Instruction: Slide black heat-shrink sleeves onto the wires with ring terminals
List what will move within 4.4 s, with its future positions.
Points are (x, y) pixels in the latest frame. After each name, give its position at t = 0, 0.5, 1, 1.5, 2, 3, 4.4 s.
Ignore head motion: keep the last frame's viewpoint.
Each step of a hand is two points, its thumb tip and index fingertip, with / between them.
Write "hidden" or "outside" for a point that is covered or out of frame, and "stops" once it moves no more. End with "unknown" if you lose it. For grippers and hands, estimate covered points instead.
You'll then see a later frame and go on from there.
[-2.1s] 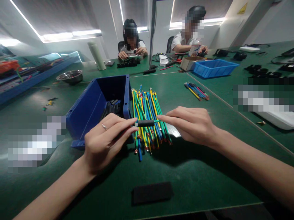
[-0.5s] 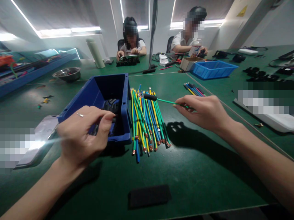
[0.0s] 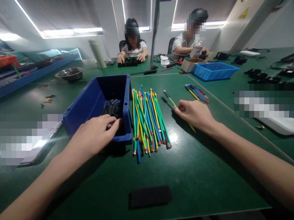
green-yellow wire with black sleeve: (177, 110) (176, 113) (174, 110) (179, 103) (187, 95) (196, 96) (196, 97)
left hand: (120, 121)/(117, 128) (120, 121)/(117, 127) (122, 122)/(119, 128) (124, 126)/(118, 136) (123, 126)/(119, 137) (125, 128)/(116, 140) (124, 126)/(120, 137)
right hand: (174, 108)/(180, 112) (179, 115)/(173, 111) (174, 111)/(173, 111) (180, 103)/(178, 106) (190, 97)/(187, 101) (191, 97)/(187, 96) (162, 129)/(155, 113)

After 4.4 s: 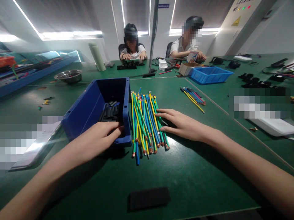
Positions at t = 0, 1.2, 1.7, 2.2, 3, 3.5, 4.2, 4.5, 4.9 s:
blue wire with ring terminal: hidden hidden hidden (154, 115) (164, 119) (166, 115) (178, 105) (169, 114) (174, 120)
left hand: (124, 128)/(120, 139) (121, 124)/(123, 123) (120, 124)/(123, 125) (121, 124)/(124, 126) (120, 123)/(122, 125) (120, 122)/(125, 114) (133, 133)/(130, 124) (134, 132)/(131, 125) (134, 133)/(133, 128)
right hand: (161, 131)/(154, 115) (155, 137)/(148, 128) (155, 147)/(147, 128) (157, 130)/(151, 128) (163, 123)/(157, 109) (167, 117)/(161, 105) (174, 103)/(174, 114) (169, 116)/(163, 116) (171, 123)/(168, 124)

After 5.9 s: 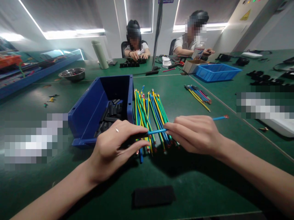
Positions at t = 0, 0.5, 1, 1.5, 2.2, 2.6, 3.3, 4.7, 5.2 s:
blue wire with ring terminal: (177, 127) (180, 119) (181, 121) (180, 124) stops
black heat-shrink sleeve: (140, 134) (148, 124) (149, 127) (150, 131) (150, 132) (151, 132) (150, 133) (151, 129) (150, 130)
left hand: (145, 143)/(147, 131) (135, 129)/(137, 123) (137, 129)/(140, 124) (139, 133)/(143, 130) (144, 136)/(143, 132) (142, 135)/(145, 131) (145, 137)/(145, 134) (142, 135)/(143, 131) (144, 136)/(145, 128)
right hand: (169, 130)/(168, 130) (176, 122)/(174, 119) (176, 124)/(174, 122) (175, 128)/(173, 126) (175, 129)/(173, 127) (175, 129)/(173, 126) (174, 131)/(172, 128) (172, 126)/(171, 125) (175, 126)/(172, 126)

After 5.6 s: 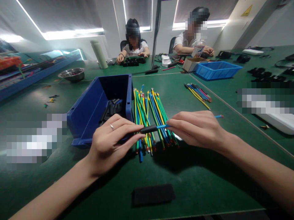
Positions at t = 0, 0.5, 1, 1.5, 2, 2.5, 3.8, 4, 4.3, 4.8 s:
blue wire with ring terminal: (175, 125) (172, 125) (174, 123) (173, 121) (167, 101) (180, 117) (174, 109) (173, 109) (177, 108) (181, 105)
black heat-shrink sleeve: (149, 129) (147, 129) (143, 124) (133, 123) (143, 89) (165, 99) (166, 90) stops
left hand: (141, 135)/(144, 128) (141, 135)/(145, 129) (133, 126)/(132, 128) (113, 121)/(118, 126) (108, 105)/(118, 111) (122, 121)/(123, 124) (126, 122)/(126, 128) (126, 123)/(126, 128) (125, 124)/(123, 135) (125, 124)/(122, 135)
right hand: (171, 127)/(169, 126) (171, 126)/(169, 126) (173, 125)/(174, 124) (176, 125)/(176, 124) (176, 112)/(183, 118) (177, 115)/(183, 120) (173, 115)/(171, 114) (173, 112)/(171, 112) (177, 109)/(176, 111) (180, 106)/(180, 108)

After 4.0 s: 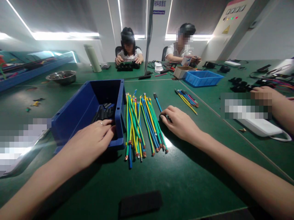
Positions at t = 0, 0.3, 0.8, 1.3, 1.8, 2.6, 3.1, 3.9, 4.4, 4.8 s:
blue wire with ring terminal: (163, 114) (166, 113) (170, 111) (179, 106) (185, 105) (187, 107) stops
black heat-shrink sleeve: (155, 96) (157, 97) (157, 96) (168, 95) (176, 93) stops
black heat-shrink sleeve: hidden hidden hidden hidden hidden hidden (102, 129) (114, 139) stops
left hand: (116, 129)/(116, 134) (115, 129)/(113, 140) (115, 129)/(111, 141) (115, 129)/(112, 140) (114, 129)/(113, 138) (111, 122)/(107, 124) (112, 126)/(113, 122) (121, 136)/(124, 130) (122, 137)/(124, 131) (123, 135)/(129, 126)
right hand: (163, 117)/(162, 117) (167, 114)/(166, 116) (170, 111)/(170, 113) (180, 106)/(181, 111) (183, 104)/(186, 108) (158, 124)/(152, 118) (158, 123)/(154, 117) (160, 126)/(153, 117) (161, 124)/(153, 119) (159, 126)/(155, 124)

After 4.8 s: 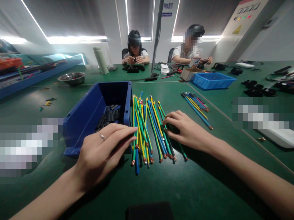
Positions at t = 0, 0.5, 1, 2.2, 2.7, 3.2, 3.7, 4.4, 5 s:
yellow-green wire with ring terminal: (172, 131) (171, 129) (171, 130) (181, 122) (178, 116) (175, 109) (163, 121) (161, 123) (160, 131)
yellow-green wire with ring terminal: hidden (169, 137) hidden (173, 131) (165, 136) stops
black heat-shrink sleeve: (123, 142) hidden hidden hidden hidden (123, 134) (121, 129) (121, 133) (132, 140)
left hand: (131, 140)/(138, 131) (127, 139)/(138, 127) (129, 141)/(140, 129) (131, 142)/(140, 130) (131, 141)/(141, 130) (129, 138)/(133, 125) (125, 133)/(124, 123) (126, 136)/(127, 127) (138, 148)/(135, 129)
right hand: (167, 131)/(163, 128) (166, 133)/(166, 132) (169, 136)/(164, 125) (180, 124)/(175, 121) (165, 133)/(161, 124) (174, 114)/(170, 107) (173, 123)/(172, 125) (175, 121)/(173, 122) (170, 128)/(169, 128)

